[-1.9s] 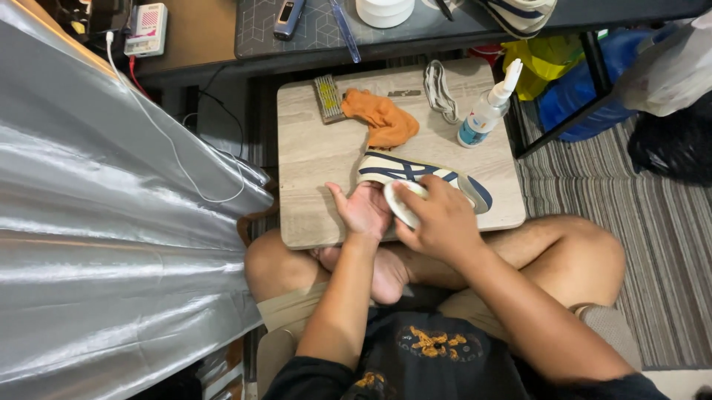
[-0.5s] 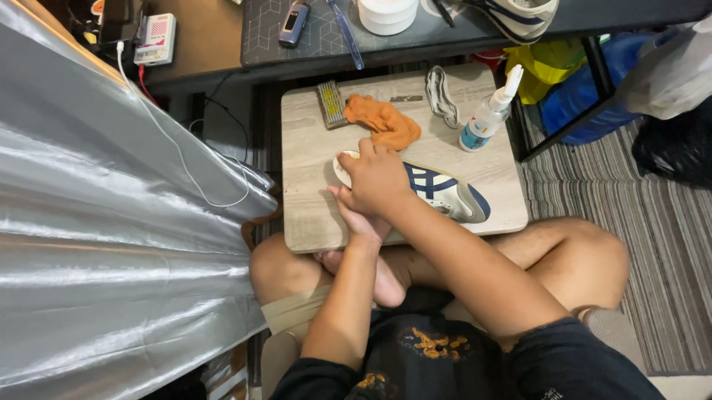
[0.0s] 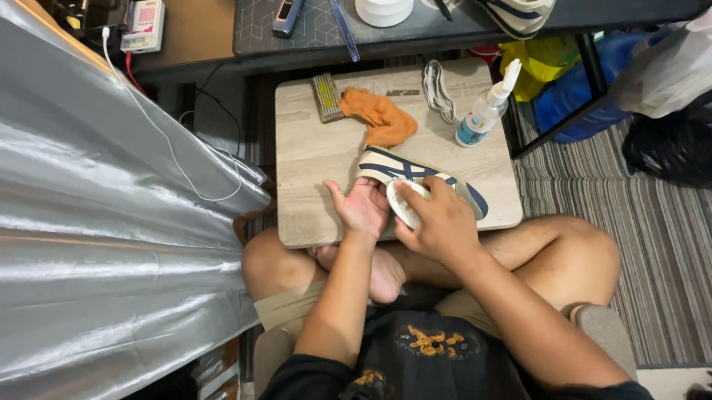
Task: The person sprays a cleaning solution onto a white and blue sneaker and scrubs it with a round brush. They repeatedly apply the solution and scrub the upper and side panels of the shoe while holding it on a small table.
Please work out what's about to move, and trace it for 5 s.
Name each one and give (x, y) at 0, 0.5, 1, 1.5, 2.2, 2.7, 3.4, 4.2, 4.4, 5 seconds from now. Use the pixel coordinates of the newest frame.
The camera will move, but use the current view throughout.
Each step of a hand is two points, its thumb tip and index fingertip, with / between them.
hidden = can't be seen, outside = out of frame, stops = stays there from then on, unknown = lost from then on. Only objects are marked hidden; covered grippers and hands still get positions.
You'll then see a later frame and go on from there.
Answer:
white and blue sneaker: (421, 176) (425, 185) (422, 177) (431, 185) (436, 190) (431, 181) (432, 189) (444, 190) (433, 188) (426, 180)
round white scrub brush: (407, 202) (354, 167) (400, 201) (366, 180) (370, 169) (387, 194) (362, 166) (378, 175) (363, 166) (417, 210)
left hand: (322, 177)/(373, 170) (326, 179)/(367, 161) (327, 178)/(375, 172) (325, 172)/(370, 172) (331, 176)/(377, 160) (331, 175)/(378, 168) (330, 175)/(378, 158) (334, 178)/(381, 169) (334, 171)/(379, 156) (327, 170)/(383, 168)
right hand: (395, 219)/(401, 187) (346, 185)/(347, 153) (388, 215)/(396, 186) (356, 199)/(359, 166) (359, 185)/(364, 152) (377, 211)/(381, 180) (354, 183)/(358, 152) (367, 193)/(372, 161) (354, 183)/(355, 150) (405, 224)/(410, 194)

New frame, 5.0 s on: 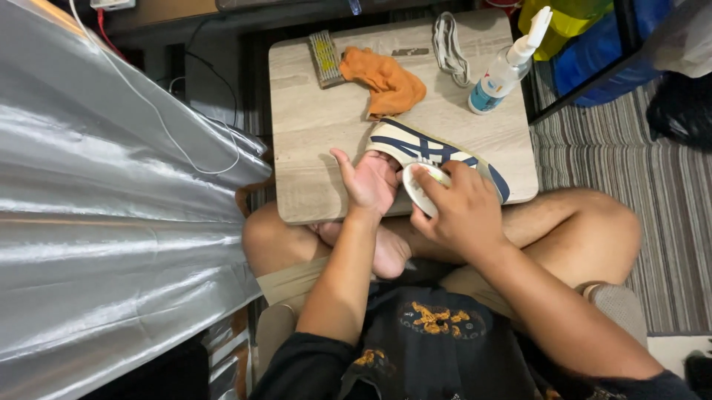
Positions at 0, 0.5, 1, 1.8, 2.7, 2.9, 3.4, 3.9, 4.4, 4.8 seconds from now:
white and blue sneaker: (436, 156) (438, 164) (445, 155) (431, 168) (434, 169) (432, 167) (430, 167) (430, 166) (412, 156) (400, 154)
round white scrub brush: (425, 188) (355, 142) (395, 169) (512, 151) (486, 143) (482, 138) stops
spray bottle with blue label: (500, 77) (500, 77) (500, 77) (500, 77) (500, 77) (500, 77) (505, 74) (533, 129) (470, 219) (467, 210)
left hand: (327, 144)/(389, 142) (331, 150)/(381, 129) (326, 149)/(382, 149) (328, 151)/(378, 153) (327, 147)/(381, 149) (329, 148)/(379, 150) (332, 151)/(389, 142) (331, 150)/(393, 137) (327, 148)/(380, 150) (326, 146)/(380, 151)
right hand: (412, 204)/(418, 171) (350, 163)/(348, 130) (383, 188)/(388, 154) (527, 134)/(509, 147) (508, 130)/(513, 150) (509, 112)/(533, 113) (491, 63)/(530, 15) (518, 102)/(510, 63) (419, 182)/(418, 187) (416, 173)/(414, 175)

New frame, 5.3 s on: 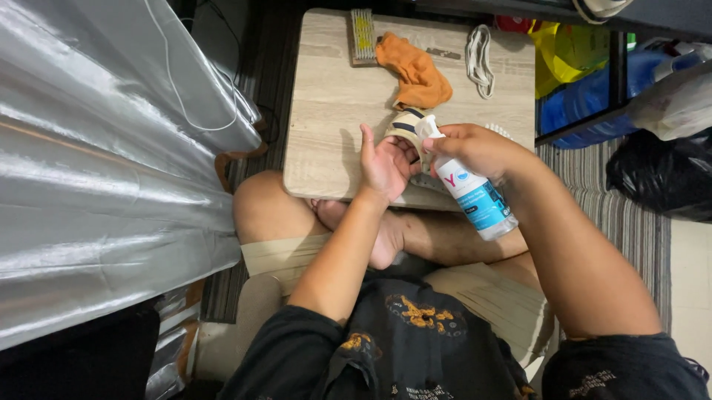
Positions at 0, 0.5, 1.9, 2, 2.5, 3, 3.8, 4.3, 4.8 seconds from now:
white and blue sneaker: (416, 133) (445, 160) (450, 163) (447, 161) (455, 153) (447, 150) (477, 172) (424, 126) (465, 170)
round white scrub brush: (497, 132) (497, 132) (523, 142) (543, 137) (429, 149) (428, 166) (403, 147) (415, 149) (397, 136)
spray bottle with blue label: (468, 187) (519, 112) (537, 74) stops
left hand: (357, 121)/(408, 138) (362, 126)/(415, 133) (359, 123)/(409, 137) (359, 123)/(408, 138) (366, 118)/(409, 136) (358, 128)/(405, 138) (347, 133)/(403, 126) (349, 127)/(407, 128) (349, 131)/(396, 115)
right hand: (425, 144)/(424, 153) (520, 59)/(530, 48) (513, 160)/(543, 136) (515, 161)/(562, 123) (418, 178)/(423, 152) (419, 187)/(419, 152) (392, 166)/(394, 137) (399, 167)/(407, 138) (383, 156)/(390, 124)

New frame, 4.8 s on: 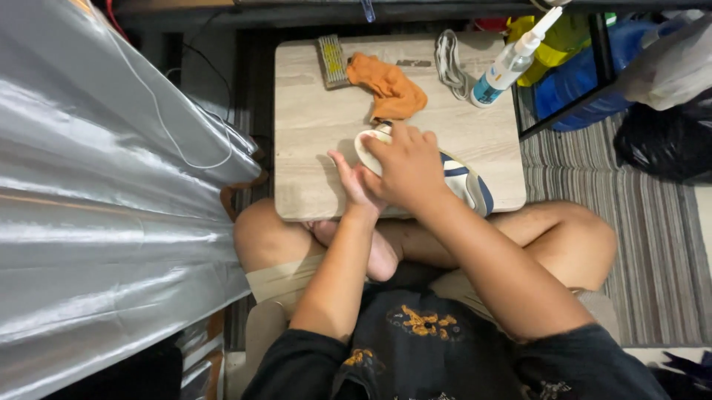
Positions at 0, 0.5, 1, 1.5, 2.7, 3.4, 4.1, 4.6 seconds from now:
white and blue sneaker: (449, 173) (414, 144) (443, 172) (429, 155) (410, 136) (420, 143) (444, 163) (423, 144)
round white scrub brush: (374, 151) (402, 170) (371, 142) (415, 183) (403, 158) (405, 170) (370, 128) (407, 166)
left hand: (331, 152)/(375, 129) (330, 147)/(383, 140) (332, 148)/(385, 137) (328, 146)/(384, 150) (332, 147)/(387, 137) (334, 144)/(389, 138) (340, 143)/(381, 125) (334, 143)/(388, 136)
right hand: (363, 172)/(365, 141) (387, 185)/(392, 157) (357, 159)/(364, 131) (399, 197)/(408, 170) (386, 173)/(394, 145) (389, 185)/(397, 156) (352, 140)/(366, 117) (391, 179)/(400, 150)

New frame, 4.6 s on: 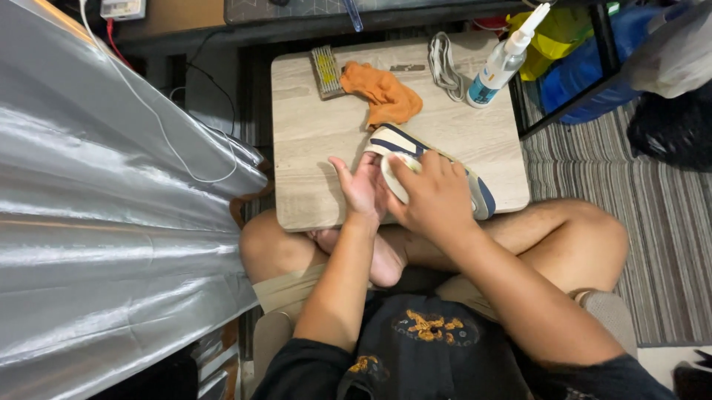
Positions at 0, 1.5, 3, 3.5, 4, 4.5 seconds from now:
white and blue sneaker: (416, 151) (466, 183) (436, 172) (420, 159) (445, 175) (428, 167)
round white scrub brush: (399, 176) (383, 154) (355, 144) (408, 184) (367, 145) (417, 197)
left hand: (327, 155)/(381, 145) (331, 160)/(379, 150) (328, 155)/(372, 131) (331, 156)/(383, 149) (331, 155)/(377, 135) (327, 151)/(386, 147)
right hand: (384, 189)/(392, 159) (370, 173)/(377, 143) (345, 163)/(349, 134) (395, 198)/(402, 169) (352, 161)/(360, 132) (403, 209)/(412, 181)

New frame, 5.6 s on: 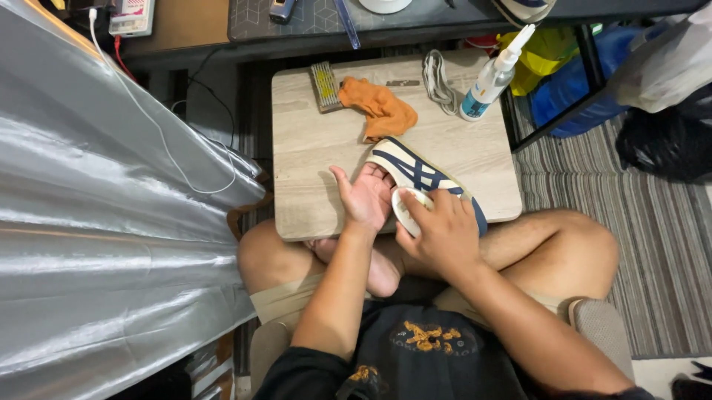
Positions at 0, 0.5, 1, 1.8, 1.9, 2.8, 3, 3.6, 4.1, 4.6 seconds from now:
white and blue sneaker: (425, 179) (441, 183) (434, 175) (437, 181) (438, 185) (447, 187) (436, 180) (426, 171) (435, 179) (423, 162)
round white scrub brush: (411, 210) (367, 148) (389, 184) (362, 141) (367, 156) (375, 147) (360, 141) (406, 194) (361, 147) (398, 182)
left hand: (327, 164)/(382, 159) (333, 166)/(373, 146) (334, 166)/(377, 162) (334, 160)/(371, 143) (333, 162)/(374, 145) (336, 164)/(378, 148) (335, 161)/(374, 143) (330, 164)/(384, 159) (335, 162)/(376, 143) (332, 165)/(383, 157)
right hand: (396, 222)/(404, 194) (353, 161)/(362, 133) (374, 197)/(383, 169) (350, 158)/(359, 132) (353, 172)/(361, 143) (362, 163)/(371, 135) (347, 157)/(357, 137) (390, 208)/(401, 180) (347, 162)/(358, 142) (383, 195)/(392, 165)

